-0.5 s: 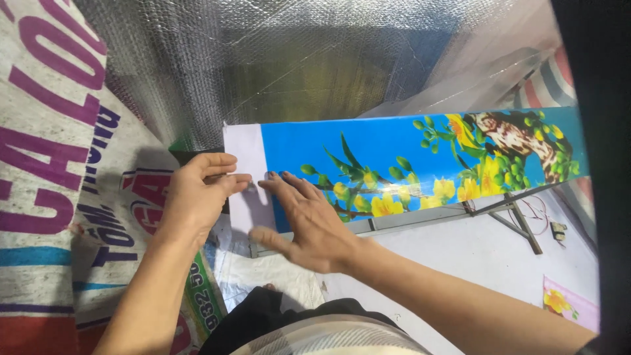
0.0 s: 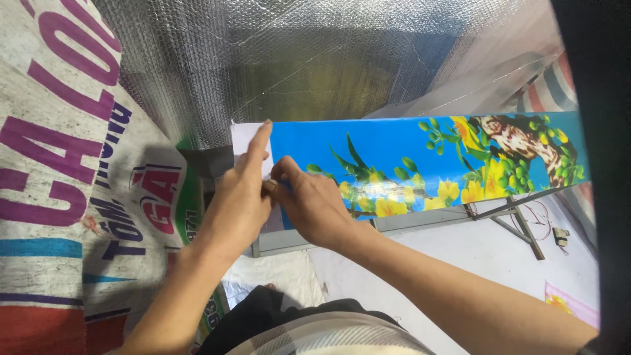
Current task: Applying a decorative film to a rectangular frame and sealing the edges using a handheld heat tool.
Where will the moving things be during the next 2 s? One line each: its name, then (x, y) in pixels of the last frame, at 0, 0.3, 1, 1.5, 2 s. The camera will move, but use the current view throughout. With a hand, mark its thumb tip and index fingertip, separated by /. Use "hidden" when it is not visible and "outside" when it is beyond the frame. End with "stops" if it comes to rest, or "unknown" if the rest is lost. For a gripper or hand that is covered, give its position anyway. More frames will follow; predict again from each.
small strip of clear tape: hidden hidden (274, 176) (269, 182) (260, 183)
left hand: (266, 194)/(267, 120) (271, 195)/(270, 139) (269, 194)/(272, 172) (265, 197)/(257, 160) (249, 199)/(238, 166)

